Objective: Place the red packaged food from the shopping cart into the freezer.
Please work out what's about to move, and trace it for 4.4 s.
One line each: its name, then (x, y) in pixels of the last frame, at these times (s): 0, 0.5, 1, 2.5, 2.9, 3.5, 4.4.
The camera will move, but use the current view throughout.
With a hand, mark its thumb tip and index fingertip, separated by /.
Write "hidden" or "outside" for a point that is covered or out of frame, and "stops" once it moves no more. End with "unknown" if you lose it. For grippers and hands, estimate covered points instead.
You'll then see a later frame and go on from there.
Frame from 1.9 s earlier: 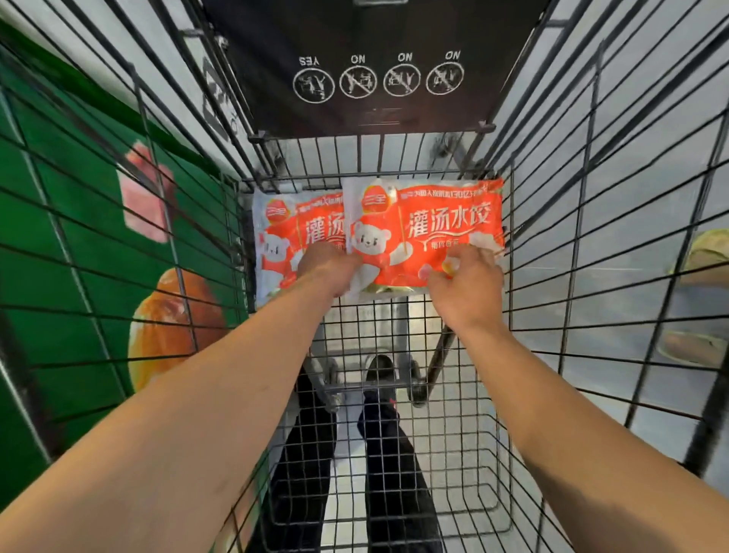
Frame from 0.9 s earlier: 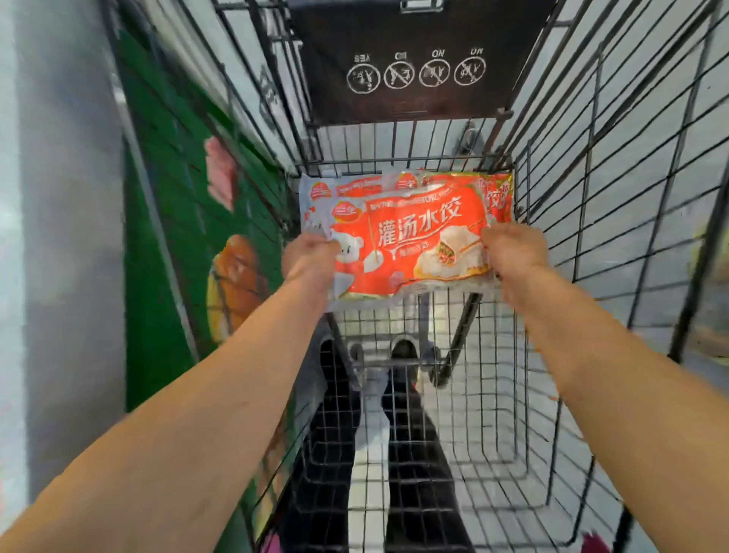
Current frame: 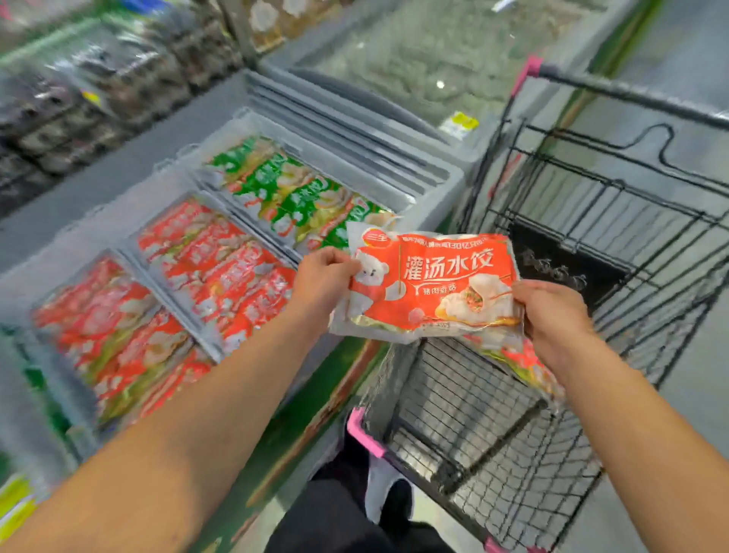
red dumpling bag with clear edges: (431, 283) (263, 286) (178, 330) (87, 304) (78, 289) stops
left hand: (351, 266)/(345, 271) (84, 359)/(78, 367) outside outside outside (148, 401)/(152, 387) (419, 350)/(418, 341)
right hand: (496, 286)/(492, 283) (279, 274)/(280, 278) (110, 311)/(108, 313) (37, 265)/(52, 259) (15, 311)/(42, 297) (223, 391)/(238, 369) (475, 377)/(478, 372)

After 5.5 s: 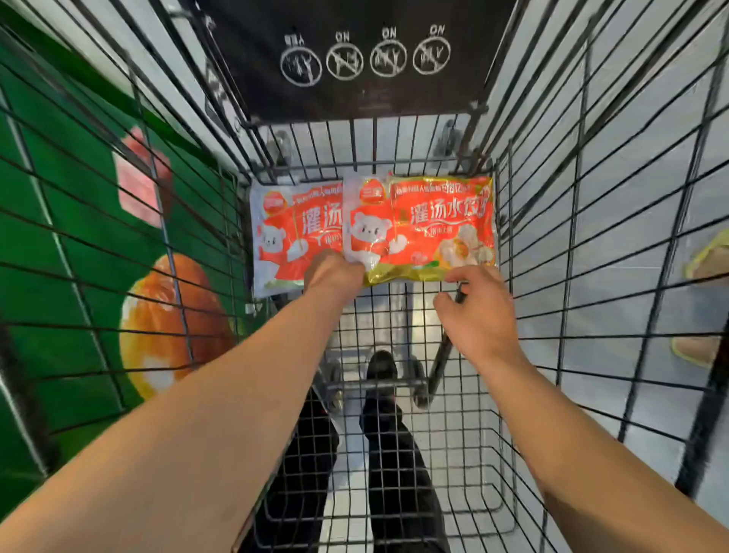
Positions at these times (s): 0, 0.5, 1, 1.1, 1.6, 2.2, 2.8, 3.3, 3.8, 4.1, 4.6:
red dumpling bag with gold edges: (419, 228) (369, 266) (372, 289) (370, 293) (342, 458) outside outside outside outside outside outside
left hand: (358, 263)/(351, 264) (295, 305)/(296, 314) (293, 291)/(296, 302) (285, 300)/(287, 311) (177, 509)/(166, 543) outside unknown
right hand: (441, 296)/(443, 277) (428, 267)/(446, 261) (446, 278)/(436, 284) (453, 285)/(440, 290) (490, 465)/(463, 483) outside unknown

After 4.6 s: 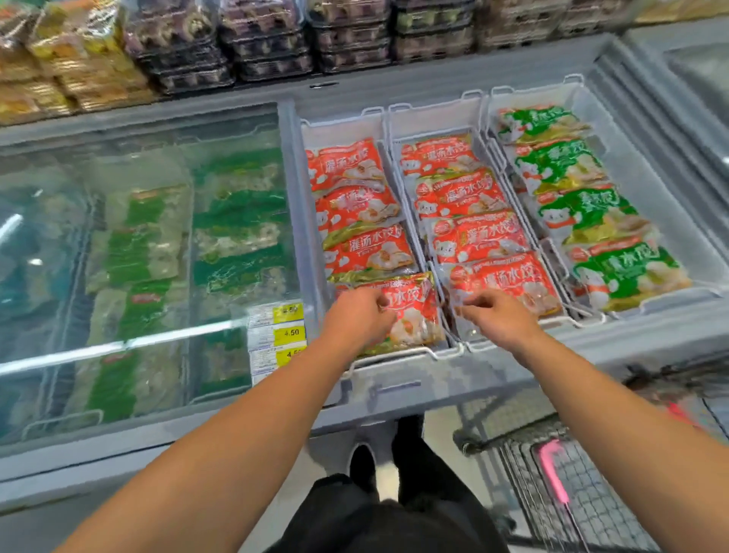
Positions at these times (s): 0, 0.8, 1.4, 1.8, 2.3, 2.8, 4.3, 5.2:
red dumpling bag with clear edges: (690, 454) (690, 454) (690, 454) (690, 454) (686, 452) (686, 502) outside (455, 281)
left hand: (394, 310)/(388, 305) (687, 468)/(679, 458) outside (696, 476)/(687, 465) (666, 464)/(659, 441) (650, 436)/(633, 423) outside (389, 284)/(388, 277)
right hand: (462, 309)/(459, 307) outside outside (710, 539)/(705, 539) (695, 515)/(683, 518) outside outside (539, 286)/(537, 298)

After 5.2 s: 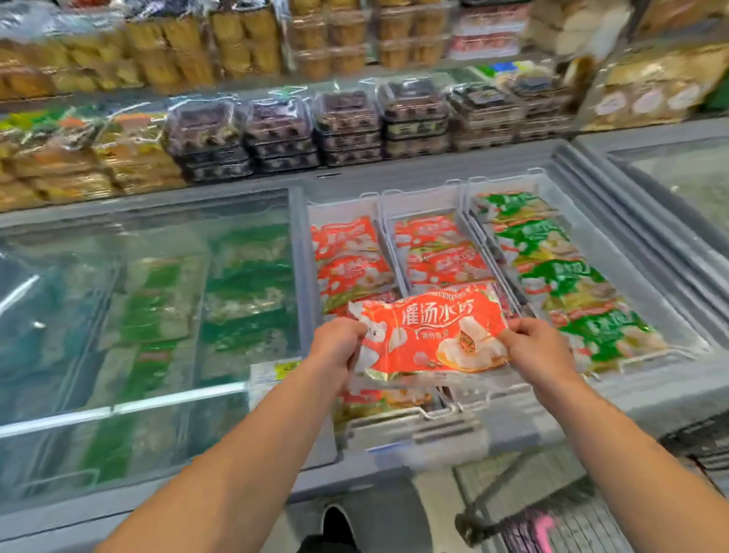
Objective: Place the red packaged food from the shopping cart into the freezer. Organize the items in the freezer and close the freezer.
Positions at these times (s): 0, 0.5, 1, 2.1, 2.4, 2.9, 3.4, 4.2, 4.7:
red dumpling bag with clear edges: (431, 334) (390, 314) (364, 291) (361, 307) stops
left hand: (371, 335)/(371, 330) (336, 304)/(340, 304) (329, 269)/(328, 272) (382, 390)/(354, 352) (384, 387)/(356, 351) (365, 319)/(348, 310) (363, 314)/(337, 294) (352, 283)/(328, 269) (347, 285)/(327, 263)
right hand: (499, 335)/(499, 345) (442, 295)/(440, 298) (402, 277)/(406, 283) (390, 386)/(372, 343) (392, 389)/(374, 346) (389, 320)/(386, 310) (380, 328)/(373, 289) (367, 279)/(363, 262) (375, 288)/(358, 272)

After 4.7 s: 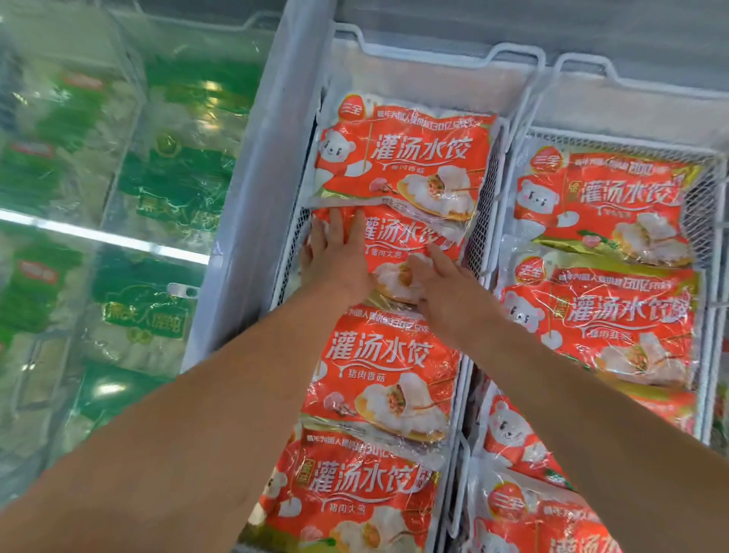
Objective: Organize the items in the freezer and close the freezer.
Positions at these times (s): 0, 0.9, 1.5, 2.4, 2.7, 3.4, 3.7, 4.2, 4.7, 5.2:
left hand: (377, 270)/(355, 205) (400, 176)/(368, 123) (411, 179)/(370, 129) (387, 292)/(354, 224) (379, 278)/(350, 234) (385, 401)/(333, 322) (342, 547)/(347, 460) (348, 548)/(352, 468) outside/(581, 526) outside/(582, 531)
right hand: (426, 303)/(410, 252) (427, 202)/(448, 139) (441, 203)/(461, 129) (403, 303)/(410, 226) (419, 303)/(421, 262) (397, 436)/(414, 353) outside/(392, 467) outside/(410, 488) outside/(619, 535) outside

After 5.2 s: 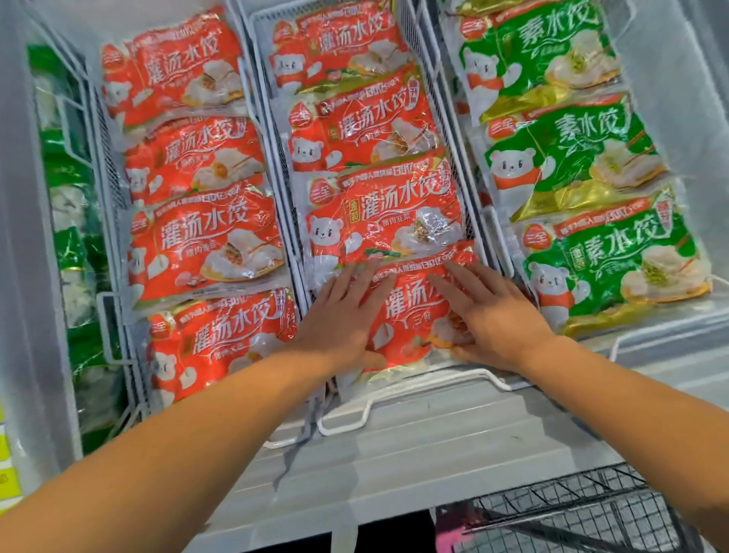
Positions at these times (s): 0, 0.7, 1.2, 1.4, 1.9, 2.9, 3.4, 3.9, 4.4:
left hand: (390, 360)/(392, 269) (375, 248)/(353, 163) (378, 237)/(357, 163) (355, 159)/(329, 109) (351, 141)/(328, 92) (335, 70)/(316, 44) outside outside (531, 25)/outside
right hand: (450, 353)/(439, 279) (401, 241)/(399, 164) (396, 222)/(406, 176) (384, 152)/(397, 121) (368, 146)/(380, 85) (365, 27)/(368, 14) outside outside (550, 24)/outside

